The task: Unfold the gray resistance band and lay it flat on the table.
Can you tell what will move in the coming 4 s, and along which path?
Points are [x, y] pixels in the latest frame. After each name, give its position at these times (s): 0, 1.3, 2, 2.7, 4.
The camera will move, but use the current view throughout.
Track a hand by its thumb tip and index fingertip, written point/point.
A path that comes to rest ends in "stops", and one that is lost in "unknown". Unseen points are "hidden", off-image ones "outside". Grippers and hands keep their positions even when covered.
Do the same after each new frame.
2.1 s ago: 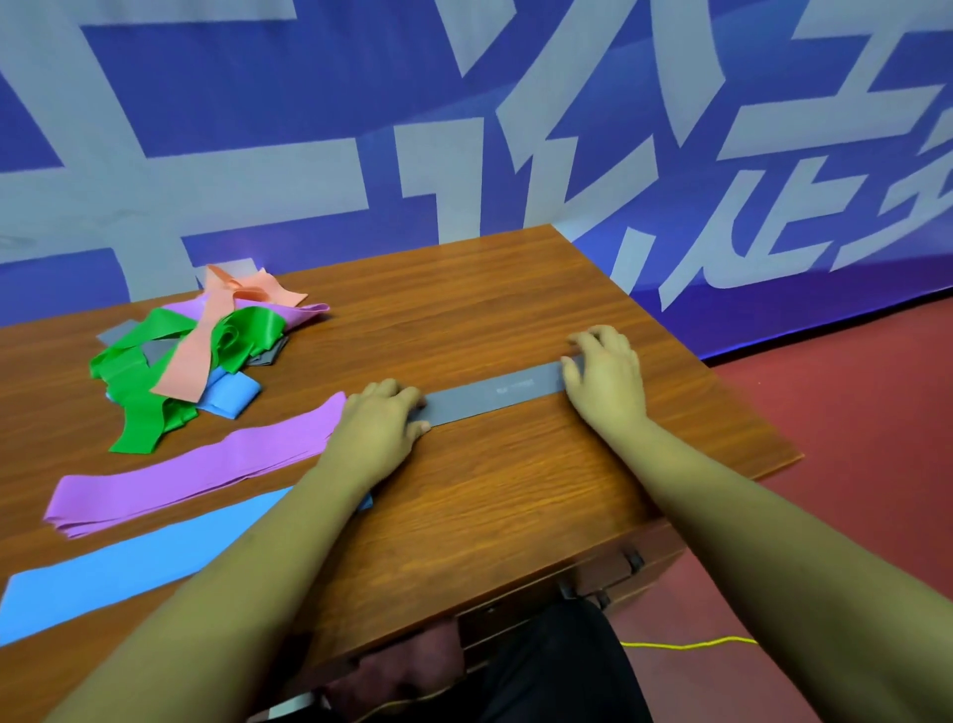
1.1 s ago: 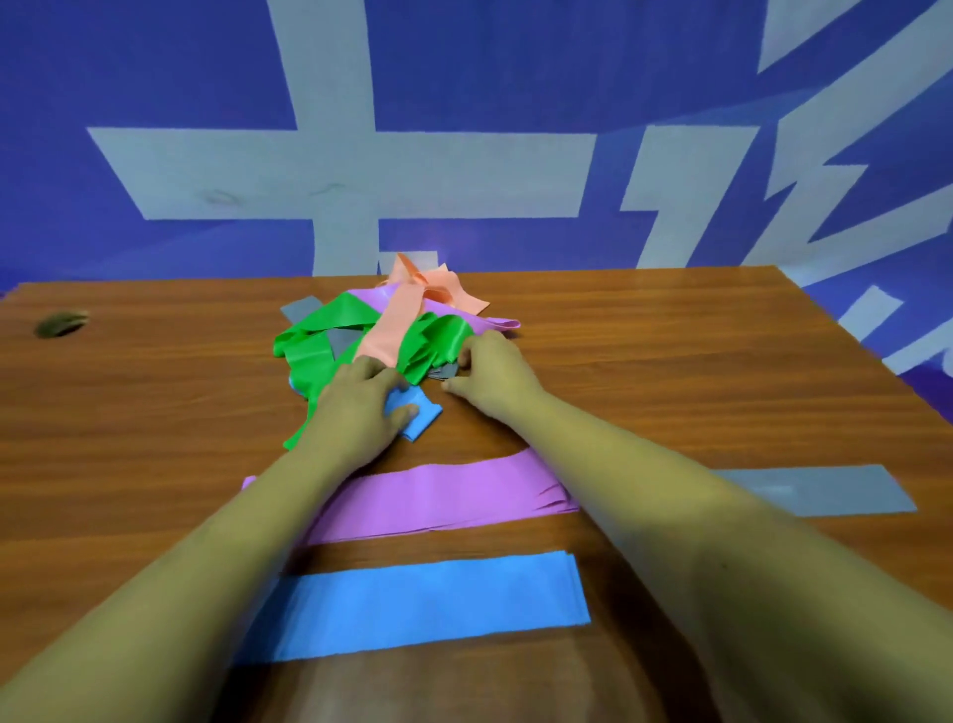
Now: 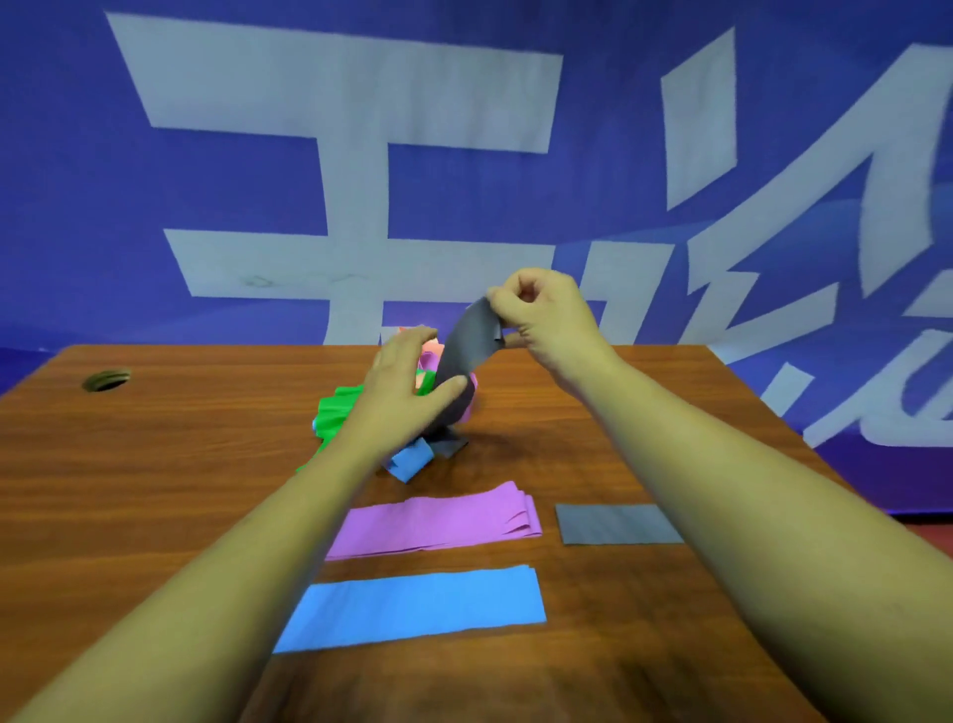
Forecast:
gray resistance band: [462, 358] [660, 511] [677, 526] stops
left hand: [465, 380]/[436, 336] [547, 526]/[544, 516] [568, 512]/[569, 491] [553, 476]/[553, 469] [368, 448]/[385, 431]
right hand: [494, 295]/[504, 311] [774, 472]/[790, 484] [780, 503]/[790, 510] [729, 476]/[734, 468] [422, 455]/[412, 450]

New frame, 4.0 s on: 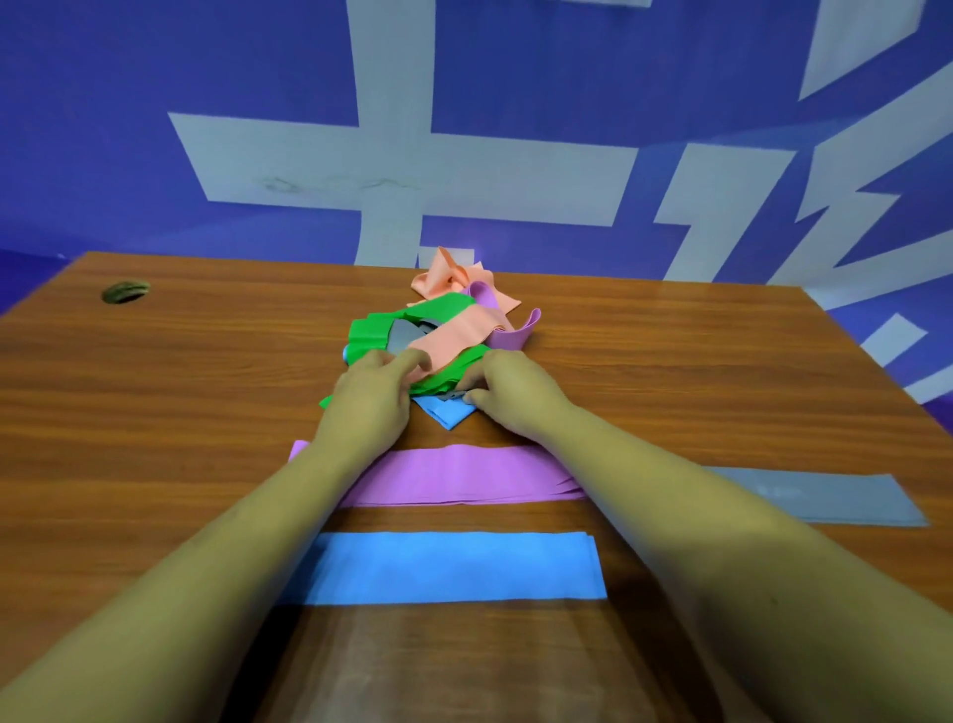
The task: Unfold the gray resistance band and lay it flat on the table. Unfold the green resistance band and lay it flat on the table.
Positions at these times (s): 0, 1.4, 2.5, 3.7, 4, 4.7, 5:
gray resistance band: hidden [687, 338] [850, 535] [839, 564] stops
blue resistance band: [447, 408] [447, 408] [447, 408] [447, 408] [462, 406] [500, 284] [511, 214]
left hand: [404, 384]/[424, 366] [553, 367]/[561, 363] [638, 468]/[644, 436] [446, 417]/[440, 387] [429, 418]/[425, 389] [430, 327]/[427, 301] [543, 305]/[524, 225]
right hand: [465, 397]/[453, 390] [768, 131]/[751, 147] [916, 458]/[916, 464] [581, 400]/[586, 385] [465, 427]/[486, 416] [510, 236]/[523, 237] [538, 166]/[552, 150]

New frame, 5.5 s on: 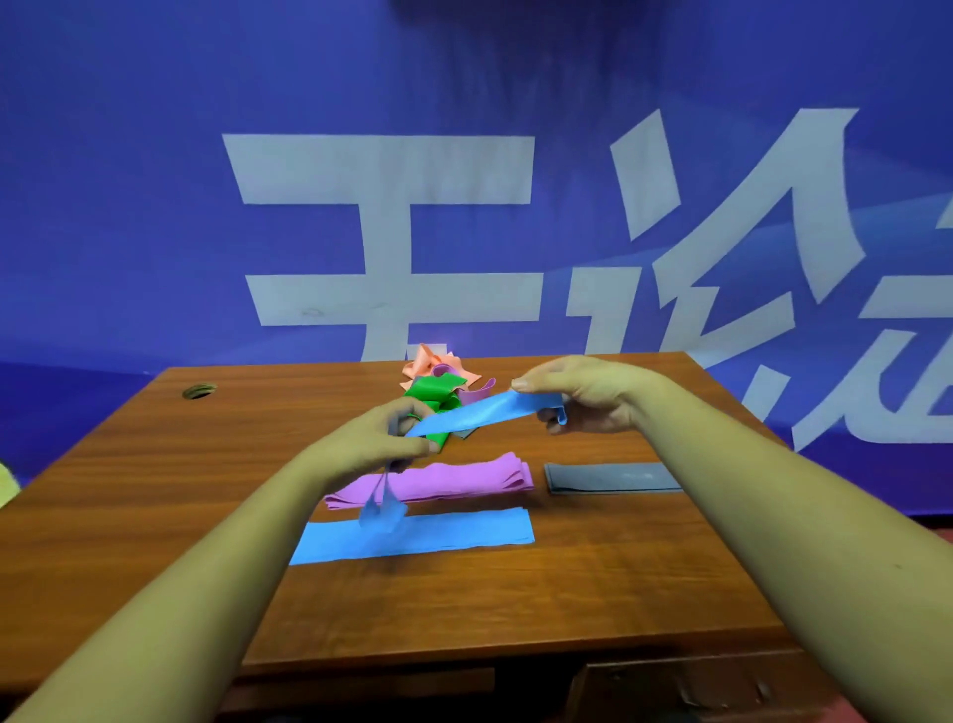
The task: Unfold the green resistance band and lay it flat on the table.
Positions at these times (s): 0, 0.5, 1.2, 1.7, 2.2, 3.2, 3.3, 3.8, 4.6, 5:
blue resistance band: [447, 422] [442, 472] [434, 487] [410, 507] [417, 520] [410, 532] [409, 532] [433, 533] stops
green resistance band: hidden hidden hidden hidden hidden [420, 412] [420, 412] [420, 412] [419, 392] [434, 362]
left hand: [437, 449]/[434, 434] [389, 487]/[390, 500] [332, 480]/[335, 487] [303, 502]/[299, 504] [303, 516]/[300, 520] [302, 527]/[298, 526] [301, 516]/[299, 513] [323, 477]/[322, 471] [392, 420]/[396, 411] [368, 387]/[368, 364]
right hand: [511, 393]/[509, 401] [535, 444]/[532, 439] [528, 469]/[525, 463] [512, 491]/[527, 492] [512, 501]/[522, 492] [512, 516]/[509, 513] [512, 515]/[509, 512] [487, 476]/[488, 462] [437, 396]/[435, 400] [461, 340]/[458, 345]

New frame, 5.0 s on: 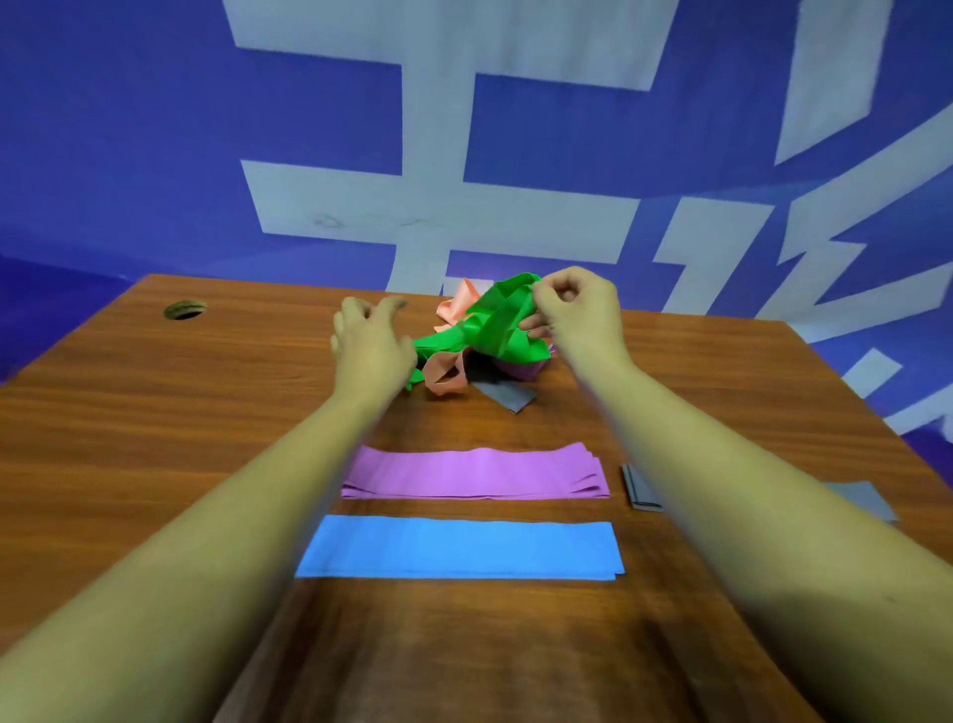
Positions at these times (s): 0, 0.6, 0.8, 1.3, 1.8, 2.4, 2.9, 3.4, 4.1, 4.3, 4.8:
green resistance band: [499, 318] [556, 343] [578, 296] [648, 395] [723, 372] [925, 501] [823, 485] [872, 541] [800, 536] [808, 520] [884, 535]
left hand: [401, 338]/[402, 306] [542, 257]/[549, 275] [603, 300]/[596, 288] [610, 465]/[598, 450] [683, 319]/[687, 299] [833, 273]/[796, 333] [787, 270]/[837, 275] [714, 327]/[751, 327] [762, 288]/[762, 278] [796, 322]/[805, 315] [837, 507]/[818, 489]
right hand: [540, 290]/[537, 297] [595, 201]/[602, 205] [642, 169]/[648, 179] [799, 271]/[823, 296] [797, 372]/[800, 323] [876, 252]/[860, 265] [869, 288]/[823, 289] [925, 297]/outside [831, 355]/[807, 409] [863, 302]/[814, 299] [921, 280]/[931, 290]

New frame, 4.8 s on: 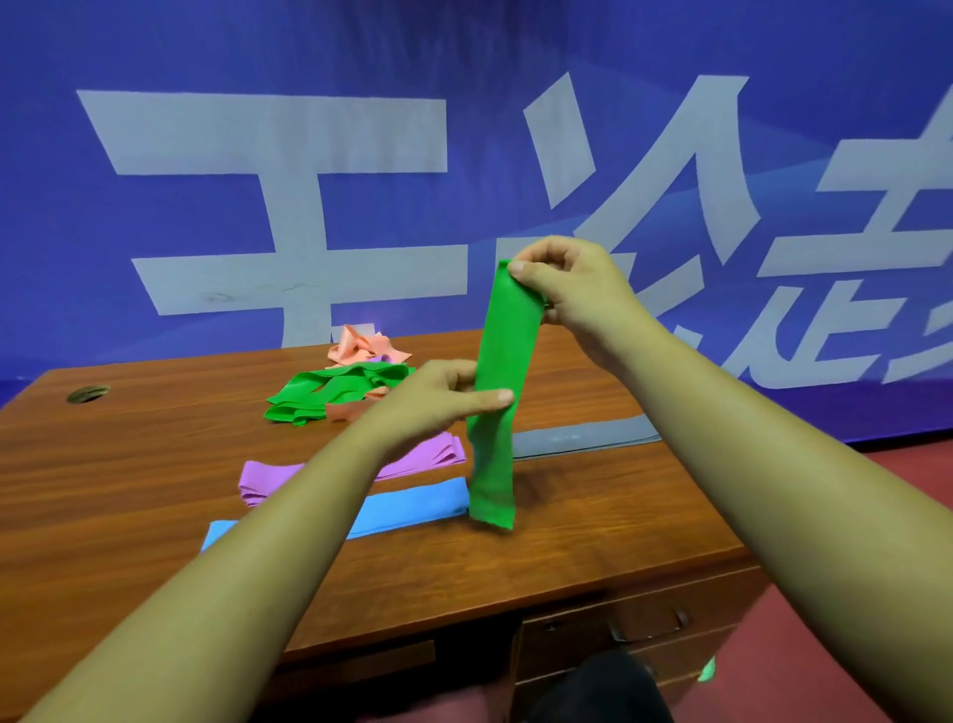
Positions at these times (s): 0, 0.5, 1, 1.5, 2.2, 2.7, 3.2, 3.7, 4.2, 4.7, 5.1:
green resistance band: [499, 391] [562, 438] [589, 487] [601, 481] [547, 482] [547, 482] [547, 482] [547, 482] [547, 482] [547, 482] hidden
green resistance band: [335, 383] [335, 383] [335, 383] [335, 383] [335, 383] [350, 372] [374, 304] [446, 368] [512, 405] [584, 468] [600, 477]
left hand: [513, 395]/[517, 392] [519, 498]/[529, 486] [506, 483]/[516, 467] [506, 485]/[511, 482] [362, 403]/[357, 392] [366, 404]/[360, 398] [380, 320]/[379, 313] [442, 389]/[441, 393] [460, 463]/[466, 453] [493, 474]/[493, 455] [512, 483]/[520, 478]
right hand: [514, 267]/[513, 271] [630, 353]/[625, 358] [678, 445]/[683, 455] [687, 453]/[694, 457] [447, 388]/[454, 381] [403, 342]/[401, 346] [396, 257]/[394, 261] [508, 298]/[510, 300] [597, 341]/[589, 335] [675, 432]/[681, 433] [686, 454]/[693, 455]

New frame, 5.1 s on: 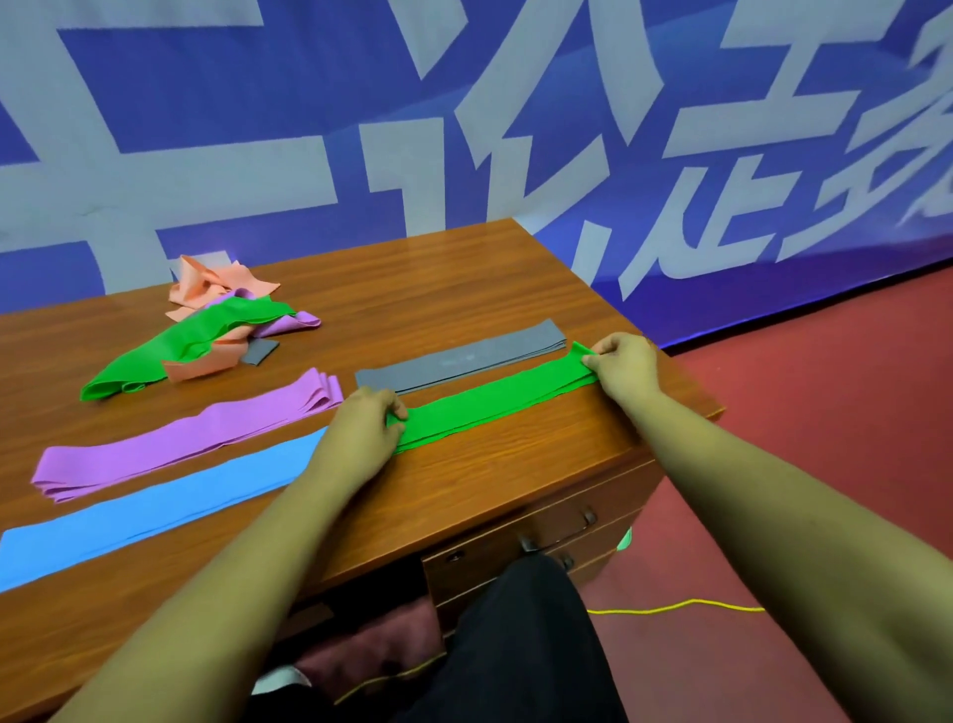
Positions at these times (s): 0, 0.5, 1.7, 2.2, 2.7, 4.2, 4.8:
green resistance band: [494, 398] [484, 402] [439, 417] [439, 417] [439, 417] [439, 417] hidden
green resistance band: [182, 340] [182, 340] [184, 297] [143, 275] [168, 286] [443, 386] [485, 401]
left hand: [394, 421]/[403, 414] [382, 409]/[386, 401] [155, 312]/[156, 303] [115, 274]/[124, 261] [186, 228]/[199, 200] [327, 437]/[346, 425] [366, 414]/[377, 411]
right hand: [584, 360]/[591, 360] [576, 346]/[578, 338] [247, 268]/[241, 269] [164, 186]/[160, 179] [136, 129]/[149, 132] [529, 305]/[534, 308] [568, 355]/[592, 354]

